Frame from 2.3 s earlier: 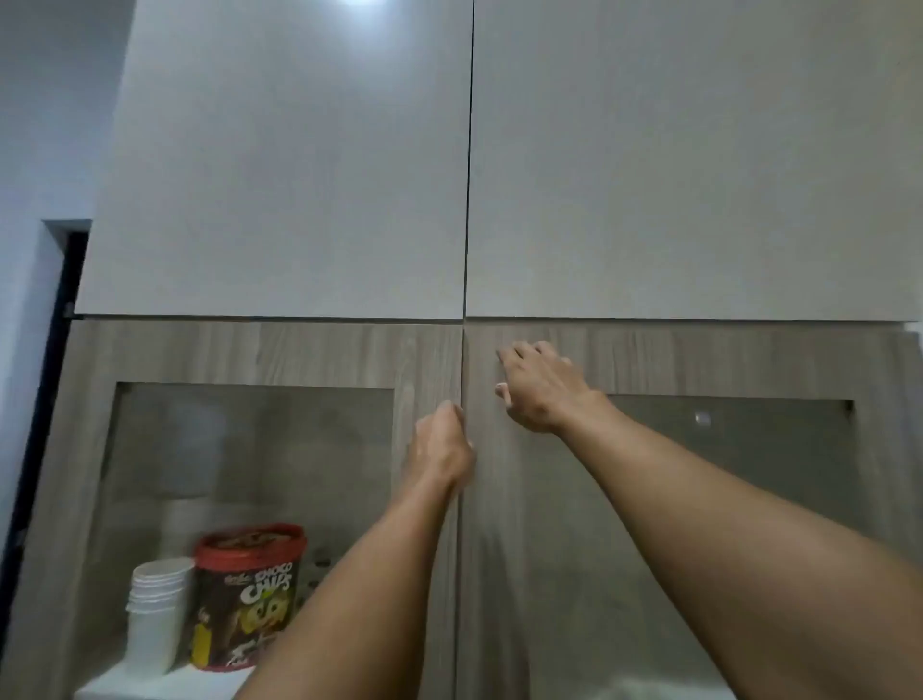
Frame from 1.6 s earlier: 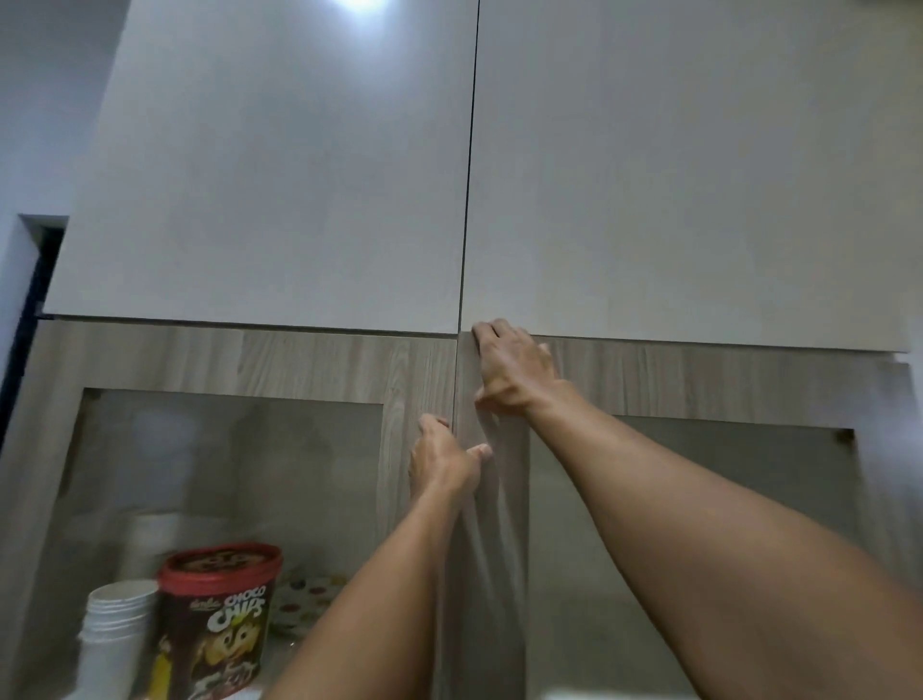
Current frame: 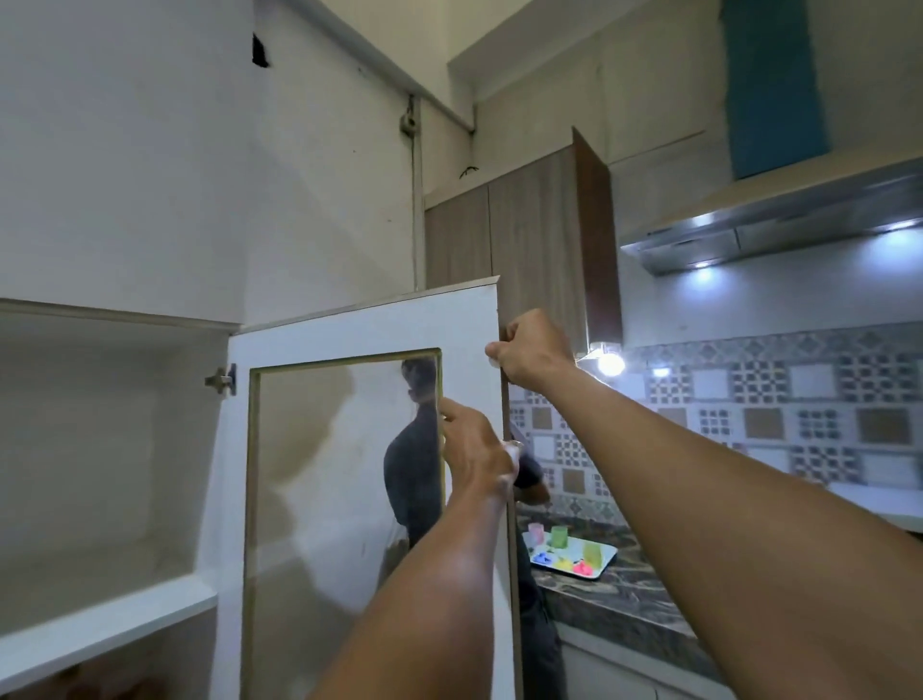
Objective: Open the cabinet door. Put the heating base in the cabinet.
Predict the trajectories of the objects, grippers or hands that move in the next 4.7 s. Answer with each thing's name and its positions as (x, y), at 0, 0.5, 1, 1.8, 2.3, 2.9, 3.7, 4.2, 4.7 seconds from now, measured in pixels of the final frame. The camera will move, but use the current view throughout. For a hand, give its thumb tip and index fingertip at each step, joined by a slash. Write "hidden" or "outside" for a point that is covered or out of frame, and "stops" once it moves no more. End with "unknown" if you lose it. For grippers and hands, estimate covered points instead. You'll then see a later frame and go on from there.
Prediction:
wooden cabinet door with glass panel: (368, 541) (371, 550) (248, 527) stops
left hand: (475, 411)/(462, 415) (535, 425)/(477, 399) (227, 466)/(162, 419) unknown
right hand: (484, 346)/(500, 356) (518, 336)/(527, 327) (282, 415)/(297, 373) unknown

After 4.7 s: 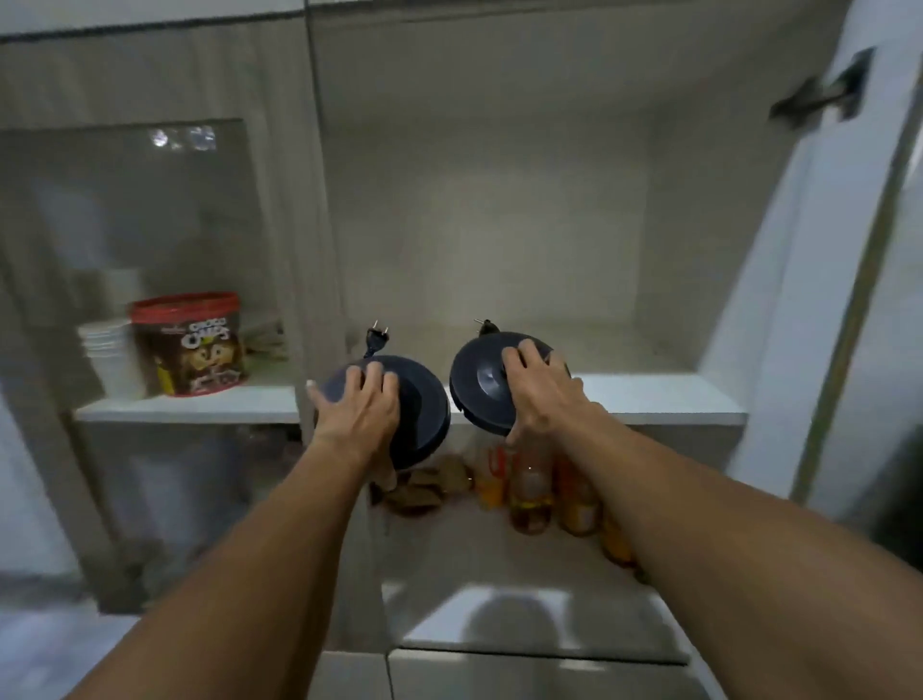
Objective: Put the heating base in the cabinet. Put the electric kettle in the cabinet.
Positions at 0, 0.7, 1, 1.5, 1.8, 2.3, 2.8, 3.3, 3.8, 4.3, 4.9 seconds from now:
round black kettle heating base: (387, 411) (536, 338) stops
round black kettle heating base: (508, 381) (627, 339) (616, 347) (612, 346) (610, 342) (614, 350) stops
left hand: (397, 477)/(384, 379) (538, 381)/(530, 315) (552, 376)/(527, 327) (552, 367)/(528, 328) (556, 367)/(531, 316) (515, 343)/(479, 303) outside unknown
right hand: (507, 443)/(506, 359) (637, 378)/(623, 324) (615, 374)/(615, 336) (607, 367)/(605, 332) (605, 366)/(606, 323) (534, 343)/(547, 300) (45, 543)/(94, 416) outside outside outside outside

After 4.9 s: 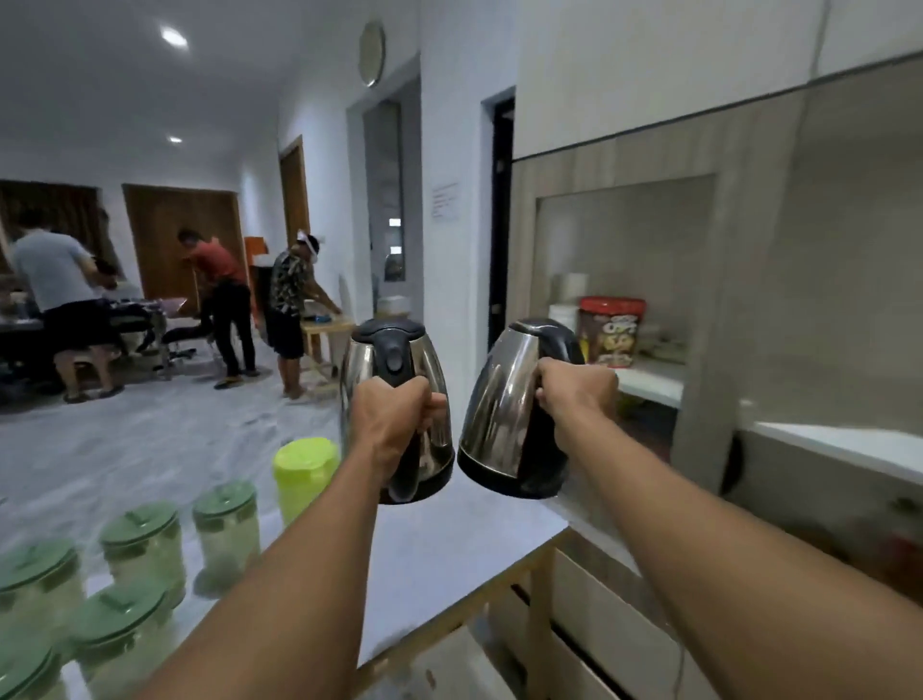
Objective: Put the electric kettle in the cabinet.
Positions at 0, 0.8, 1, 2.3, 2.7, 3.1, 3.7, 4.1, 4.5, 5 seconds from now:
steel electric kettle with black handle: (395, 411) outside outside outside outside outside outside outside outside outside
steel electric kettle with black handle: (521, 408) outside outside outside outside outside outside outside outside outside
left hand: (426, 394)/(437, 403) outside outside outside outside outside outside outside outside outside
right hand: (532, 371)/(537, 375) outside outside outside outside outside outside outside outside outside

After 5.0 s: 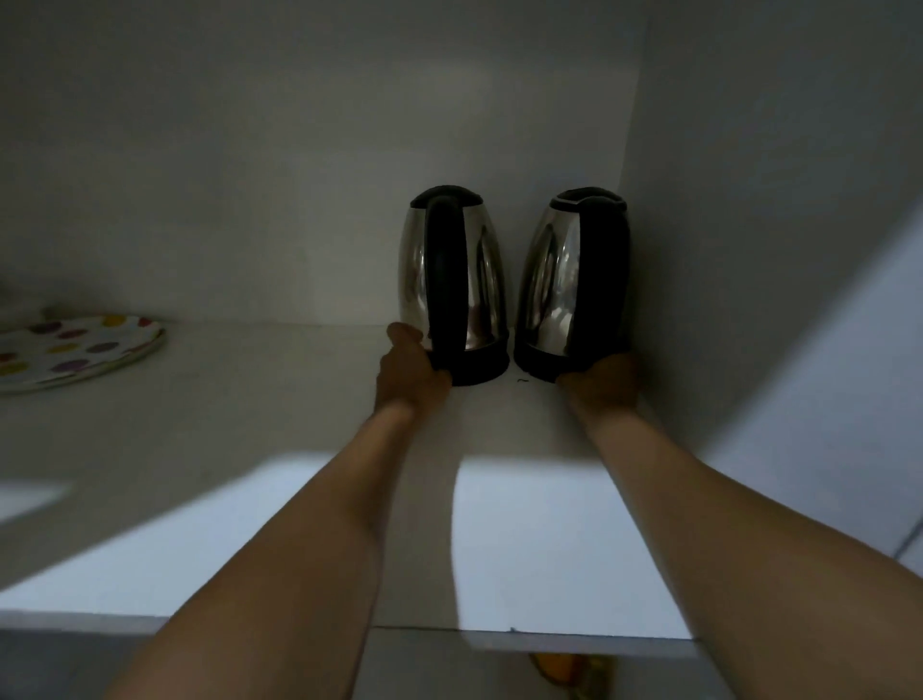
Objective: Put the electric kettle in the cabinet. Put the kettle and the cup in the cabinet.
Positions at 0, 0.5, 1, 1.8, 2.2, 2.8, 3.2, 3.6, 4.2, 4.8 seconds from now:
steel electric kettle with black handle: (453, 279) (422, 265) stops
lime green plastic pitcher: hidden hidden hidden hidden hidden hidden hidden hidden (421, 446) (339, 301)
translucent cup with green lid: hidden hidden hidden hidden hidden hidden hidden hidden (100, 461) (202, 324)
left hand: (440, 370)/(414, 340) (253, 489)/(181, 370) unknown
right hand: (552, 378)/(617, 357) (348, 443)/(418, 367) unknown

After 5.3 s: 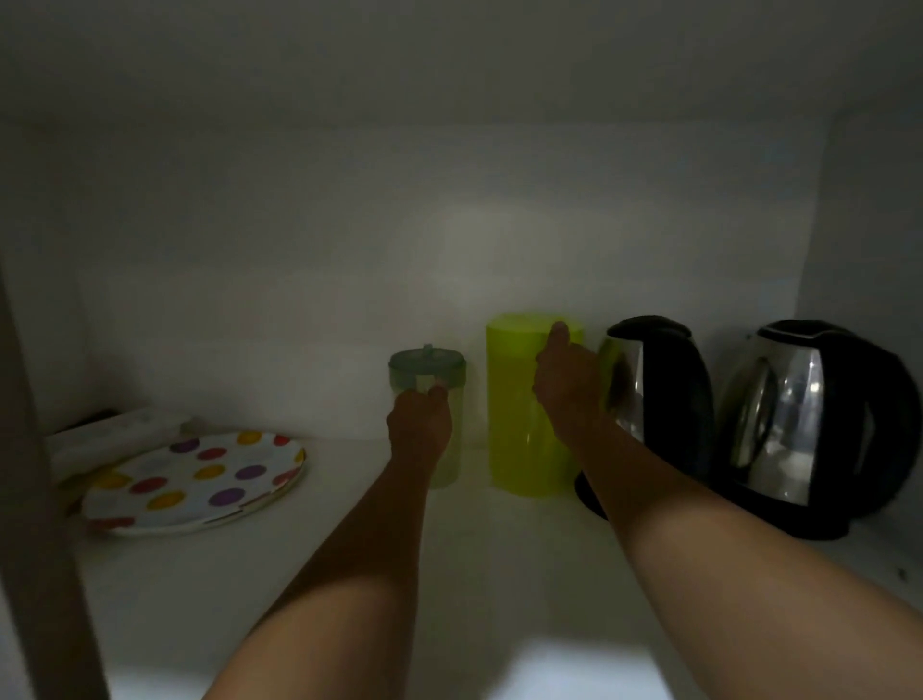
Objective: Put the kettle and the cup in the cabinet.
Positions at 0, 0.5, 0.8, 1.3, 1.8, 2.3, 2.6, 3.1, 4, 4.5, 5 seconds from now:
left hand: (437, 379)/(433, 405) (450, 383)/(406, 409) (509, 410)/(451, 377) outside/(289, 529) unknown
right hand: (558, 321)/(537, 358) (565, 332)/(592, 352) (575, 374)/(609, 363) (528, 648)/(575, 465) unknown

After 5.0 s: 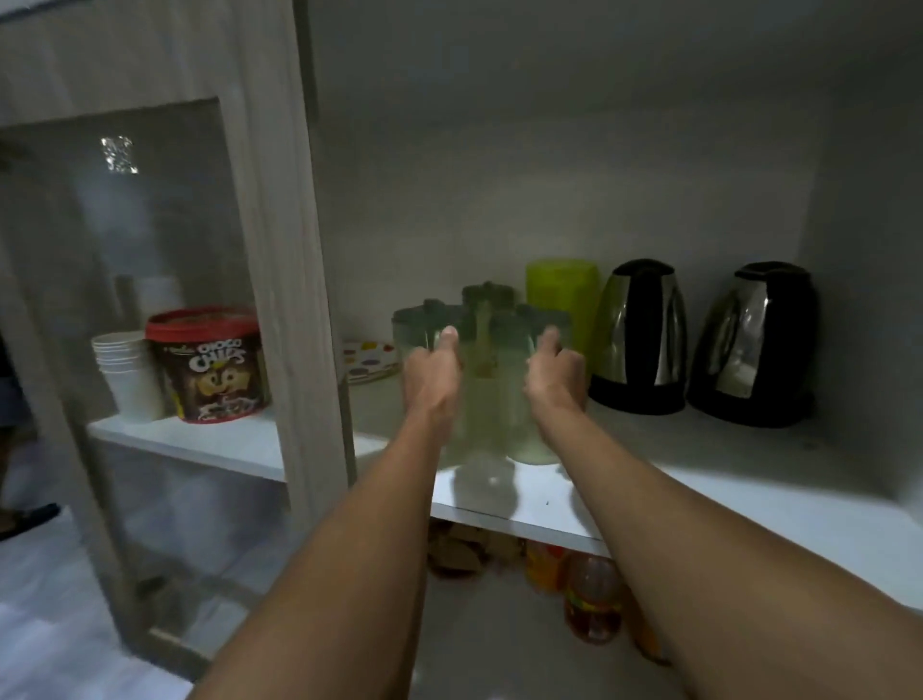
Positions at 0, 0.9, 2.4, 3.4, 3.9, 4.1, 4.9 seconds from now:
translucent cup with green lid: (433, 382) (437, 339) hidden hidden hidden hidden (86, 485)
translucent cup with green lid: (531, 384) (509, 343) hidden hidden hidden hidden (240, 507)
left hand: (450, 324)/(453, 361) (461, 304)/(449, 334) unknown
right hand: (549, 324)/(521, 365) (524, 302)/(524, 332) unknown

